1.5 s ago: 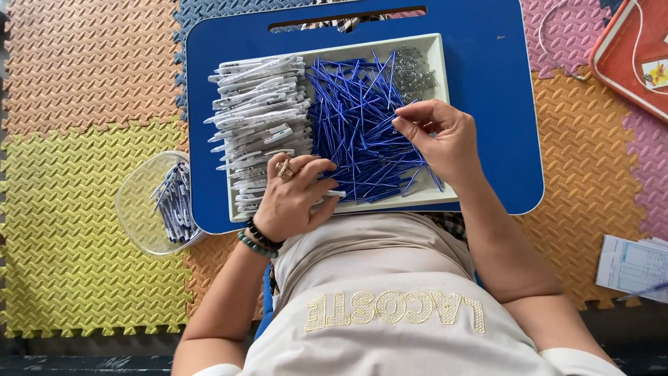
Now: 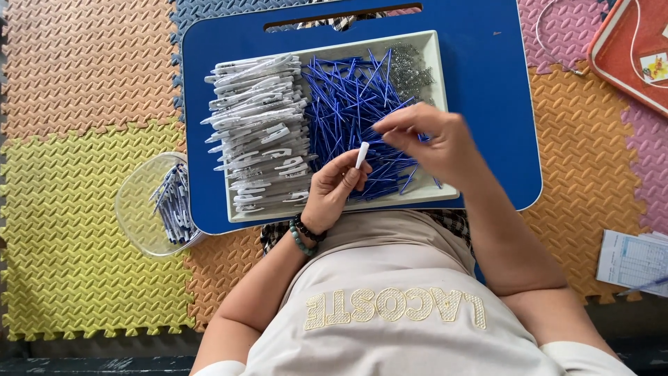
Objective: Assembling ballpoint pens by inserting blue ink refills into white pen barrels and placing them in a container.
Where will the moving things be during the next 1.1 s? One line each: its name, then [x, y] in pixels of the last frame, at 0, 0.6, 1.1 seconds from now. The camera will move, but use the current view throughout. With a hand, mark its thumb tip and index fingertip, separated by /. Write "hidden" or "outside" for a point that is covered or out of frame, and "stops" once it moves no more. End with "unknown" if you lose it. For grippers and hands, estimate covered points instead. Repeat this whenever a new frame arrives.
blue ink refill: hidden [417, 156] [467, 82]
right hand: [381, 136]/[379, 131] [441, 159]/[443, 155] [500, 88]/[514, 77]

